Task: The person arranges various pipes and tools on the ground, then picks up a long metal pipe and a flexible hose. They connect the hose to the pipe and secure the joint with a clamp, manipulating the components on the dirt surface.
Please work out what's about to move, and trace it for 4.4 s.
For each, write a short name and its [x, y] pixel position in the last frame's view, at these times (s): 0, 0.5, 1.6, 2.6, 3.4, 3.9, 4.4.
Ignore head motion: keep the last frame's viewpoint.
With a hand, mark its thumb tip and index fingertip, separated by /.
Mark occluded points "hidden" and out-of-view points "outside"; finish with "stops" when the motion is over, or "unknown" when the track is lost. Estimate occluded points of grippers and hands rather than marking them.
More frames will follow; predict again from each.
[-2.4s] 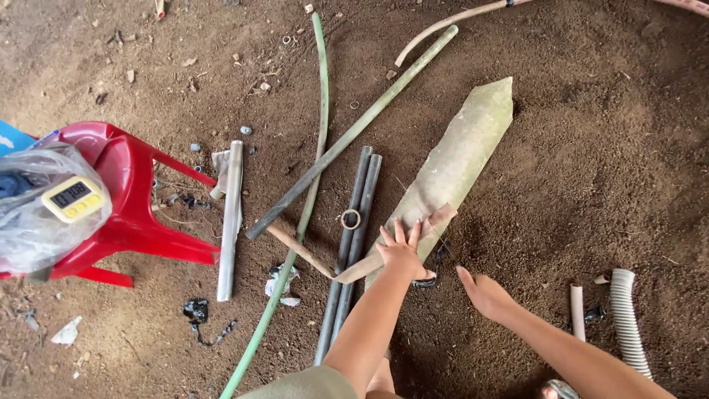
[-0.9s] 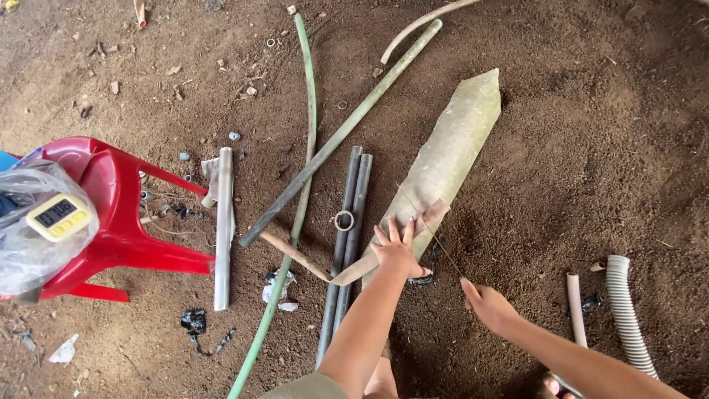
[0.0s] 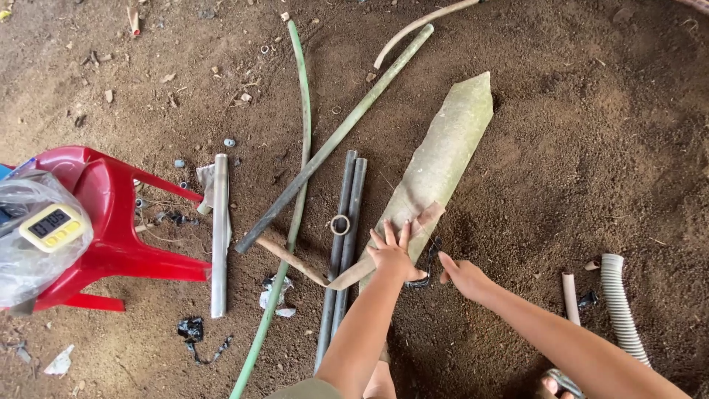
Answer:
rusty hacksaw blade with taped grip: [413, 217] [450, 260] [486, 227] [474, 240] [482, 246] [482, 230] [482, 214]
bent flattened pinkish strip: [351, 275] [353, 273] [351, 268] [345, 269] [345, 252] [354, 266] [356, 267]
left hand: [426, 275]/[404, 222] [426, 274]/[407, 221] [381, 280]/[366, 250] [363, 261]/[349, 263] [369, 243]/[352, 214] [376, 258]/[373, 248] [352, 237]/[352, 232]
right hand: [443, 254]/[442, 285] [477, 300]/[475, 336] [493, 281]/[505, 302] [493, 295]/[510, 311] [501, 287]/[509, 309] unknown

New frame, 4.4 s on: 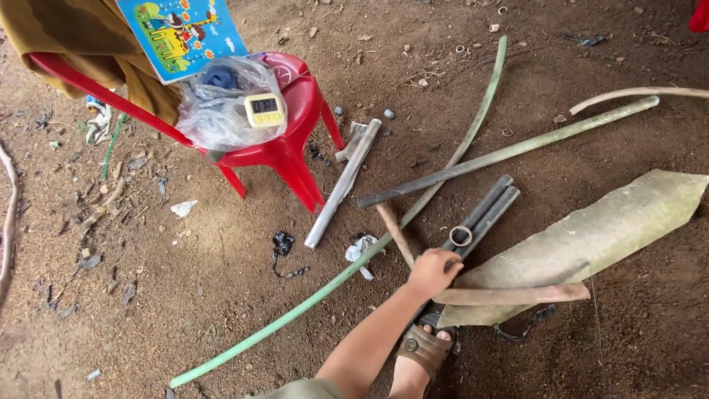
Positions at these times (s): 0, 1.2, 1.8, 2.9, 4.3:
rusty hacksaw blade with taped grip: [597, 330] [605, 340] [604, 338] [597, 378] [570, 377]
long straight gray-green pipe: [507, 153] [507, 153] [507, 153] [531, 175] [515, 218]
left hand: [459, 266]/[458, 261] [358, 265]/[352, 264] [365, 222]/[338, 213] [412, 237]/[404, 223] [423, 256]/[437, 301]
right hand: [453, 372]/[458, 382] [419, 326]/[428, 330] [422, 326]/[436, 337] [457, 361]/[466, 366] outside

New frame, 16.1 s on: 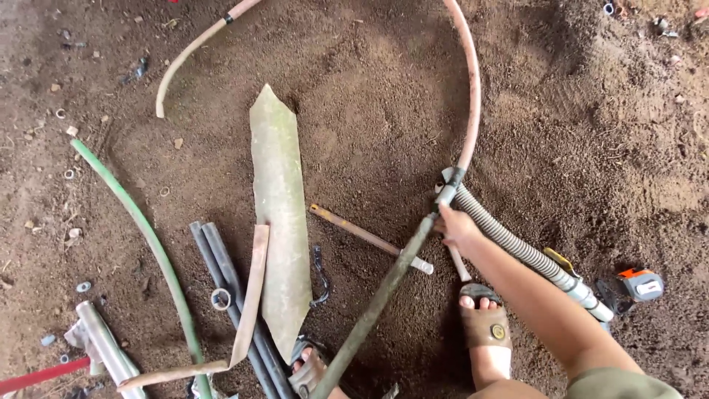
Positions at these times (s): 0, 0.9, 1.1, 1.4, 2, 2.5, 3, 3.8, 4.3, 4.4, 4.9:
long straight gray-green pipe: hidden hidden [362, 321] [349, 287] [346, 289] [337, 301] [337, 306] [336, 307] stops
long curved pink hose with gray pipe end: [466, 39] [474, 43] [488, 37] [475, 77] [478, 15] [491, 29] [491, 35] [490, 36] [486, 44] [484, 43] [472, 49]
right hand: [439, 202]/[443, 215] [458, 196]/[453, 206] [462, 211]/[452, 213] [470, 237]/[456, 241] [459, 240]/[449, 246] [463, 240]/[453, 245] [462, 242]/[452, 247] [468, 240]/[460, 243] [468, 242]/[460, 243] [469, 242]/[460, 244] [473, 236]/[465, 242]

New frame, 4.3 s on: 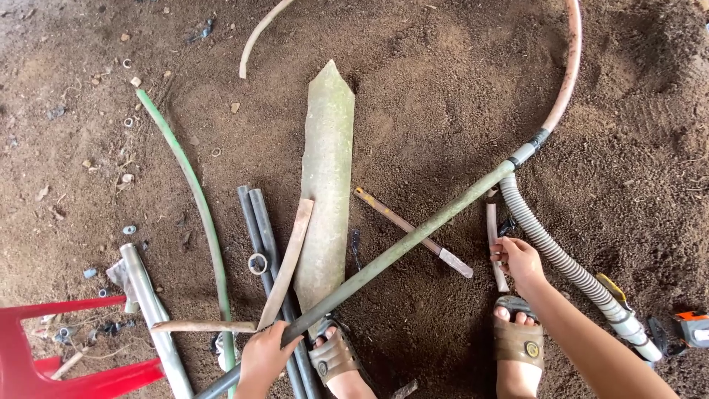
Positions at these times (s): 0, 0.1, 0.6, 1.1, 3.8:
long straight gray-green pipe: [354, 283] [350, 284] [355, 283] [363, 281] [221, 263]
long curved pink hose with gray pipe end: [574, 31] [572, 30] [559, 34] hidden [581, 106]
left hand: [296, 338]/[284, 337] [294, 337]/[280, 337] [292, 342]/[273, 346] [294, 343]/[276, 350] outside
right hand: [505, 241]/[496, 241] [506, 241]/[496, 242] [510, 236]/[500, 241] [510, 243]/[499, 248] [495, 219]/[491, 220]

